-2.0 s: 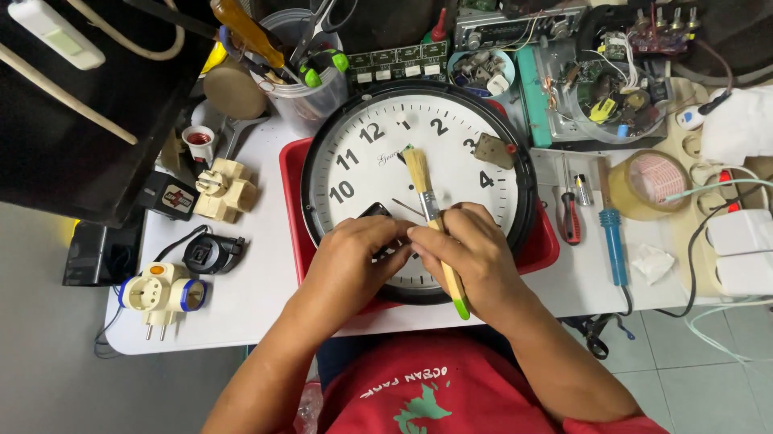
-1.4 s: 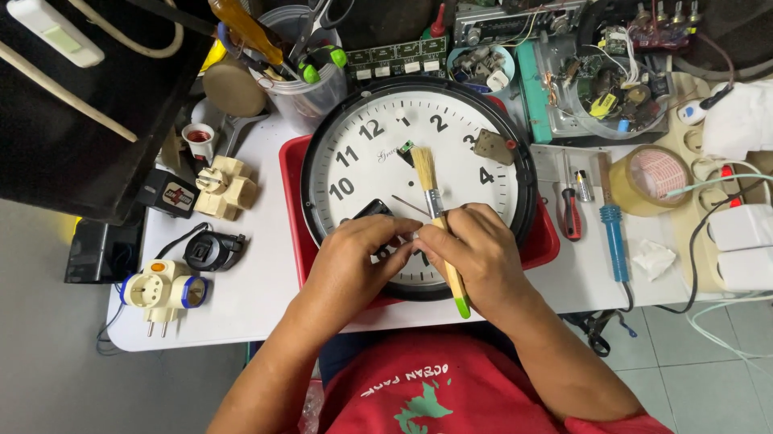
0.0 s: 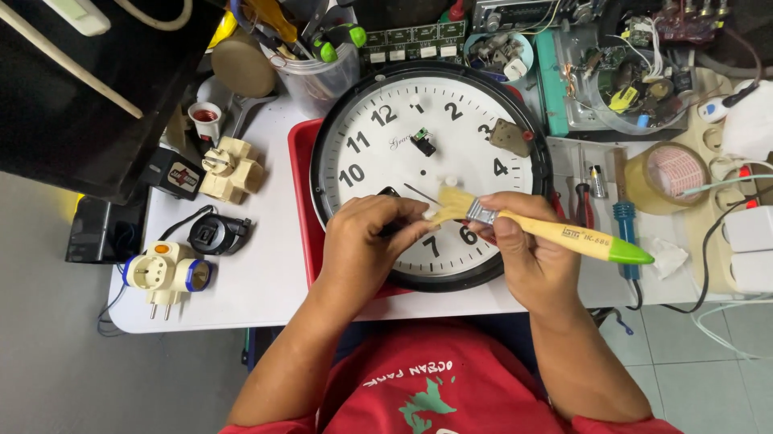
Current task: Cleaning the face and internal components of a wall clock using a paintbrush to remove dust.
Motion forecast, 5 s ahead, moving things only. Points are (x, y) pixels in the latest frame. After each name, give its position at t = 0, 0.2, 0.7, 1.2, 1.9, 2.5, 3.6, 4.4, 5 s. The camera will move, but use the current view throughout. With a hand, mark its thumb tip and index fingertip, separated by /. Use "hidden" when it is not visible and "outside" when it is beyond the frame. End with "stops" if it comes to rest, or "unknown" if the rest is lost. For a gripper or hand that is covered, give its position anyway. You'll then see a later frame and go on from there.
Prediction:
wooden paintbrush with green tip: (541, 229) (540, 228) (534, 230) (537, 230) (631, 226) (591, 270) (581, 263) (581, 261) (614, 243)
small white plastic gear: (430, 215) (431, 214) (432, 214) (433, 220) (386, 197) (335, 180) hidden (389, 138) (385, 163)
left hand: (434, 223)/(425, 211) (436, 225)/(427, 213) (437, 231)/(429, 221) (435, 231)/(429, 222) (389, 209)/(383, 197) (328, 184)/(335, 174) (375, 148)/(379, 137) (375, 149)/(373, 136) (320, 179)/(312, 168)
right hand: (497, 220)/(482, 204) (497, 220)/(479, 207) (496, 230)/(472, 222) (502, 226)/(480, 230) (608, 207)/(595, 192) (584, 260)/(589, 241) (570, 257)/(575, 242) (561, 273)/(584, 236) (603, 248)/(610, 247)

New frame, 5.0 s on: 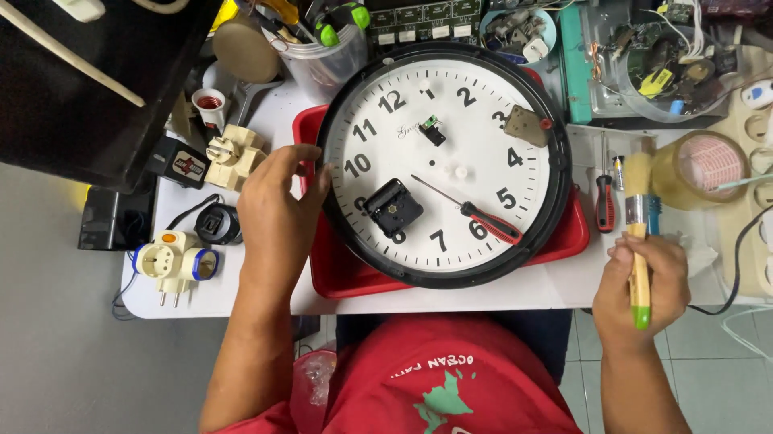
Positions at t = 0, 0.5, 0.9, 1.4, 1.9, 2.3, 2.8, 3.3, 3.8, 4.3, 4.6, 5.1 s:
wooden paintbrush with green tip: (638, 241) (602, 209) (605, 214) (585, 219) (568, 218) (553, 224) (508, 247) (525, 259) (543, 233) (558, 222) (569, 224) (567, 221)
small white plastic gear: (390, 153) (390, 153) (398, 158) (410, 165) (423, 173) (432, 183) (431, 161) (441, 174) (442, 176) (443, 180) (445, 183) (448, 184)
left hand: (324, 170)/(316, 158) (343, 171)/(340, 168) (393, 147)/(390, 144) (412, 148)/(396, 148) (431, 183)/(415, 161) (417, 179)/(428, 175) (423, 161)/(435, 163) (431, 166)/(437, 182) (433, 171)/(441, 179) (433, 173)/(439, 180) stops
right hand: (625, 247)/(633, 246) (601, 246)/(621, 228) (602, 250)/(622, 233) (587, 257)/(588, 244) (577, 263)/(582, 243) (583, 269)/(580, 243) (529, 298)/(521, 255) (560, 290)/(537, 261) (574, 273)/(562, 239) (582, 245)/(572, 220) (577, 251)/(577, 230) (591, 245)/(578, 227)

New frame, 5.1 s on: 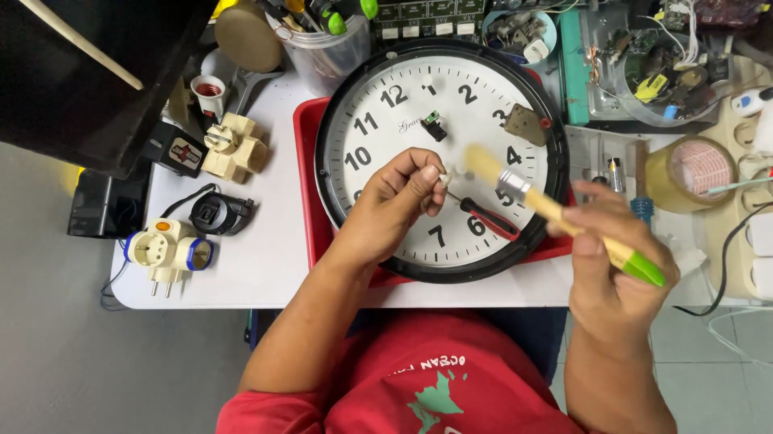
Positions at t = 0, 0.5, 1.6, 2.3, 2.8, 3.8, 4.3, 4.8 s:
wooden paintbrush with green tip: (560, 216) (563, 213) (576, 193) (529, 240) (514, 256) (515, 254) (529, 244) (553, 180)
right hand: (583, 239)/(571, 222) (594, 236)/(577, 215) (585, 195)/(582, 182) (541, 249)/(530, 232) (519, 271)/(512, 254) (518, 268)/(512, 249) (554, 264)/(546, 241) (595, 168)/(575, 174)

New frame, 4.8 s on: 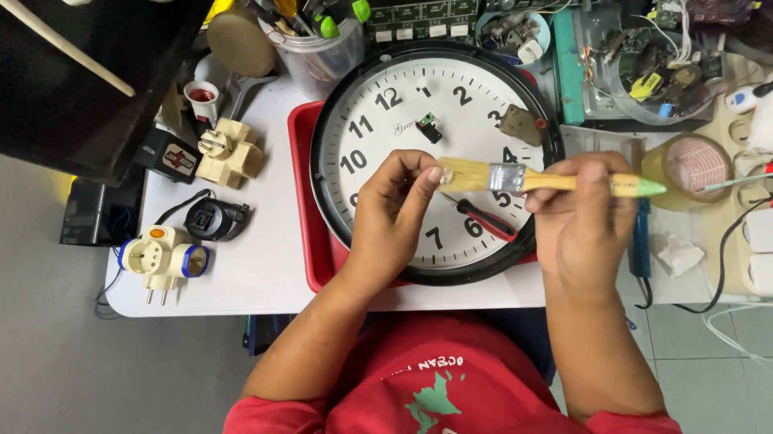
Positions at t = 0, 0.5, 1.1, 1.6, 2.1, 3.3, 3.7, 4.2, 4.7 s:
wooden paintbrush with green tip: (550, 181) (553, 181) (562, 195) (557, 195) (496, 241) (537, 180) (523, 218) (497, 214) (525, 190)
left hand: (436, 171)/(439, 175) (431, 170)/(434, 173) (435, 179)/(427, 173) (439, 184)/(432, 157) (427, 185)/(433, 173) (429, 188)/(434, 167) (435, 183)/(431, 167) (414, 173)/(411, 172) (422, 170)/(415, 166)
right hand: (591, 168)/(571, 174) (606, 163)/(577, 175) (592, 187)/(576, 191) (585, 188)/(569, 189) (471, 249)/(484, 231) (523, 175)/(510, 178) (510, 227)/(500, 221) (495, 220)/(488, 208) (534, 184)/(516, 181)

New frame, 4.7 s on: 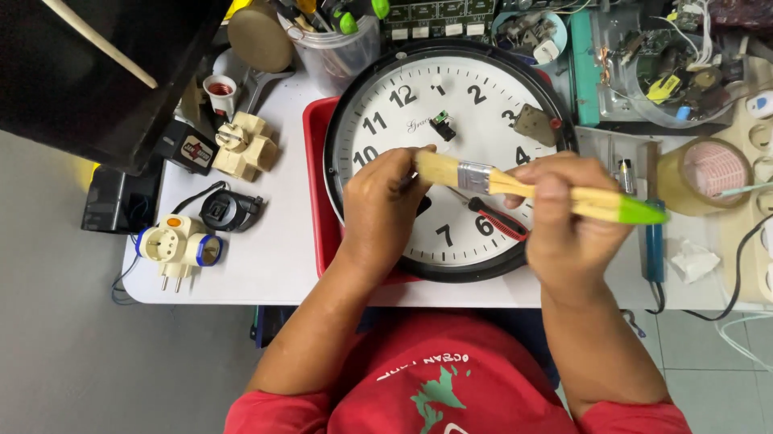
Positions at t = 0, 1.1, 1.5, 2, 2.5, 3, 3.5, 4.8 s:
wooden paintbrush with green tip: (536, 188) (561, 191) (567, 135) (511, 146) (513, 140) (504, 148) (510, 150) (652, 232)
small white plastic gear: hidden (437, 166) (458, 170) (448, 151) (448, 147) (447, 142) (448, 144) hidden
left hand: (434, 167)/(427, 163) (427, 176)/(452, 171) (454, 182)/(456, 162) (447, 162)/(442, 142) (447, 156)/(440, 137) (445, 154)/(439, 137) (441, 156)/(439, 135) (471, 155)/(465, 145)
right hand: (546, 182)/(528, 179) (585, 174)/(560, 178) (564, 116)/(542, 131) (495, 143)/(502, 148) (497, 129)/(503, 141) (488, 144)/(487, 146) (487, 155)/(494, 144) (678, 225)/(662, 228)

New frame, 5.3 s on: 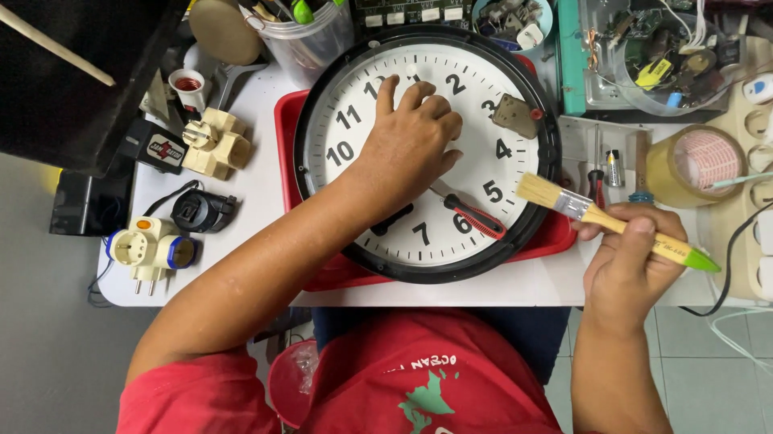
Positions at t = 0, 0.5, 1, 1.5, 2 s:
wooden paintbrush with green tip: (616, 224) (524, 209) (513, 208) stops
left hand: (458, 154)/(449, 130) (389, 151)/(374, 126) (321, 174)/(308, 153) (297, 178)/(287, 164) (304, 176)/(299, 160)
right hand: (642, 221)/(626, 221) (521, 240)/(522, 216) (579, 354)/(582, 329) (518, 371)/(505, 369) (517, 369)/(520, 394)

